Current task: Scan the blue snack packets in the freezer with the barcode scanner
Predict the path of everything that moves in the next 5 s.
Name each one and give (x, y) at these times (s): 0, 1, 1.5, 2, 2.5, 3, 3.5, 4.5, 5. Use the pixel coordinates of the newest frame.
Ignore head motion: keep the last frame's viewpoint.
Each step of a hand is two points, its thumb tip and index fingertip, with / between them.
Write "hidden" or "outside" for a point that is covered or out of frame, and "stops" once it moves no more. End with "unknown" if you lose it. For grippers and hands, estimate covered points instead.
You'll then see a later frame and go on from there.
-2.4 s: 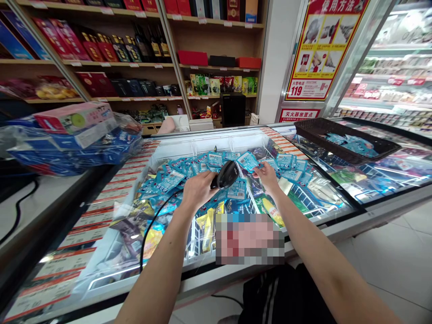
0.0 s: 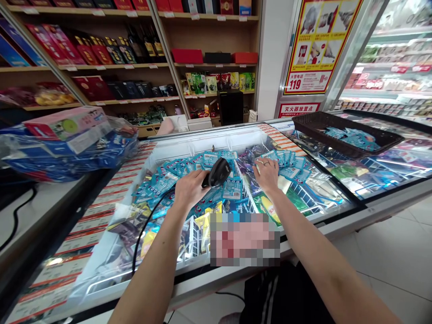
black corded barcode scanner: (218, 173) (218, 175) (220, 177) (221, 177) (223, 177) (225, 179) (225, 180) (216, 175) (215, 174)
blue snack packet: (232, 188) (245, 170) (250, 165) (249, 164) (248, 163) (248, 163) (247, 165) (261, 162) (265, 161)
left hand: (210, 182)/(209, 174) (209, 185)/(209, 177) (211, 186)/(211, 178) (211, 187)/(212, 179) (213, 187)/(214, 178) (213, 189)/(216, 180) (214, 189)/(216, 181) (208, 185)/(208, 177) (207, 185)/(206, 177)
right hand: (254, 167)/(254, 163) (246, 172)/(252, 165) (253, 168)/(255, 163) unknown

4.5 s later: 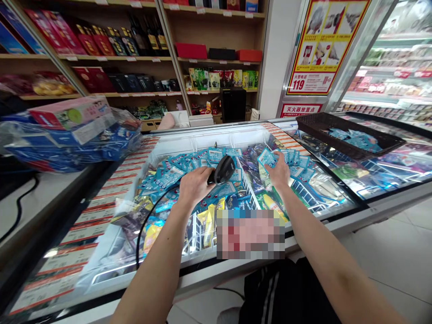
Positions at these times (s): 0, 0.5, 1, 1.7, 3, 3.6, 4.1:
black corded barcode scanner: (223, 170) (221, 169) (216, 167) (218, 168) (230, 174) (234, 179) (236, 180)
blue snack packet: hidden hidden (233, 173) (241, 171) (249, 165) (250, 162) (246, 167)
left hand: (215, 180)/(214, 172) (213, 179)/(212, 172) (209, 178)/(208, 171) (210, 179)/(209, 172) (220, 183)/(222, 174) (223, 186)/(226, 178) (225, 187)/(227, 179)
right hand: (266, 164)/(275, 154) (269, 166)/(268, 162) (269, 164)/(266, 159) (246, 178)/(246, 171) (252, 170)/(255, 160) (254, 167)/(258, 171) (252, 169)/(251, 171)

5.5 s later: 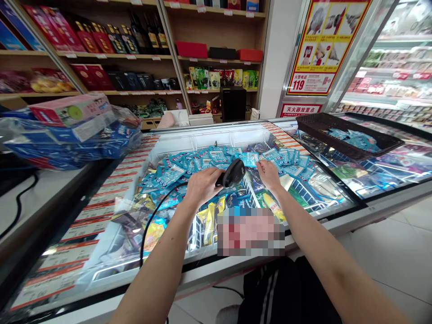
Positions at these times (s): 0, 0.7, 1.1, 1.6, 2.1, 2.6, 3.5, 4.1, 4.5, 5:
black corded barcode scanner: (232, 174) (220, 168) (216, 165) (214, 164) (215, 165) (216, 165) (222, 168) (225, 169) (228, 169) (234, 175)
blue snack packet: (248, 160) (269, 158) (270, 156) (270, 156) (270, 156) (270, 156) hidden hidden hidden hidden
blue snack packet: hidden hidden hidden (230, 173) (230, 173) (238, 175) (251, 164) (253, 158) (253, 158) (250, 160)
left hand: (221, 182)/(224, 174) (212, 177)/(212, 169) (208, 176)/(207, 168) (206, 175)/(205, 167) (208, 176)/(206, 169) (209, 176)/(207, 169) (214, 179)/(213, 170) (217, 180)/(217, 171) (217, 180)/(219, 171) (223, 185)/(225, 176)
right hand: (258, 163)/(258, 168) (274, 161)/(274, 156) (266, 163)/(266, 165) (236, 186)/(232, 182) (241, 184)/(240, 171) (240, 189)/(238, 172) (253, 167)/(257, 161) (256, 164)/(261, 162) stops

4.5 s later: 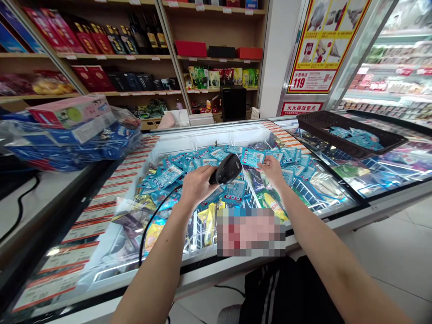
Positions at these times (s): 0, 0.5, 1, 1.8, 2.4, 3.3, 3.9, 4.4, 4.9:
black corded barcode scanner: (227, 169) (234, 175) (234, 175) (227, 171) (223, 170) (222, 169) (223, 169) (227, 171) (232, 174)
blue snack packet: (253, 157) (250, 160) (250, 160) (265, 157) (270, 159) (270, 159) (270, 159) hidden hidden
blue snack packet: (234, 190) (234, 190) (234, 190) (234, 190) (234, 190) (239, 180) (242, 172) (248, 161) (247, 164)
right hand: (257, 163)/(263, 160) (256, 164)/(260, 161) (256, 164)/(260, 161) (272, 162)/(272, 158) (262, 164)/(261, 164) (244, 183)/(245, 174) (248, 174)/(247, 164) (252, 166)/(256, 164) (250, 169)/(254, 169)

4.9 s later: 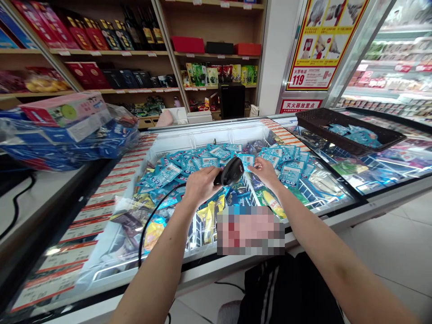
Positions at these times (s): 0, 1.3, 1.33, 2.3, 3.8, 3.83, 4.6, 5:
black corded barcode scanner: (231, 172) (234, 174) (234, 174) (227, 169) (219, 168) (219, 167) (222, 170) (226, 172)
blue snack packet: (246, 162) (246, 163) (246, 163) (272, 157) (273, 155) (273, 155) hidden hidden
blue snack packet: hidden hidden hidden hidden (241, 165) (241, 165) (249, 161) (251, 158)
left hand: (221, 181)/(222, 172) (224, 184)/(225, 174) (224, 184)/(225, 174) (218, 179)/(218, 171) (211, 177)/(210, 169) (211, 177)/(210, 169) (213, 179)/(213, 171) (216, 181)/(217, 173)
right hand: (249, 167)/(253, 167) (248, 168)/(254, 169) (248, 168)/(254, 169) (278, 159)/(276, 157) (244, 170)/(246, 159) (243, 171)/(246, 159) (251, 163)/(254, 157) (252, 162)/(256, 156)

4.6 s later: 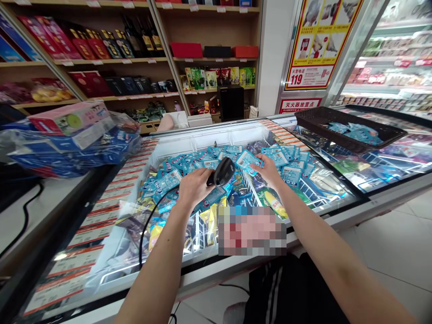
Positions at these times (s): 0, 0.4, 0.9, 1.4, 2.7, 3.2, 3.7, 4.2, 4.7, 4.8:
black corded barcode scanner: (223, 172) (226, 174) (227, 174) (228, 174) (224, 173) (220, 172) (216, 170) (215, 169) (218, 171) (218, 170)
blue snack packet: (249, 163) (250, 160) (250, 160) (250, 160) (267, 157) (269, 154) stops
blue snack packet: hidden hidden hidden hidden hidden hidden (230, 159) (230, 159) (236, 164) (237, 165)
left hand: (214, 182)/(214, 173) (217, 184)/(218, 175) (219, 184)/(219, 175) (219, 185)/(219, 175) (215, 182)/(215, 175) (213, 181)/(212, 174) (208, 180)/(207, 173) (207, 179)/(206, 172) (210, 181)/(208, 173) (210, 181)/(209, 173)
right hand: (251, 165)/(254, 158) (252, 163)/(256, 157) (252, 163)/(256, 157) (252, 163)/(256, 157) (270, 160)/(272, 151) (267, 163)/(265, 161) (252, 168)/(248, 163) (243, 174)/(236, 169) (241, 171)/(242, 162) (240, 172)/(243, 159)

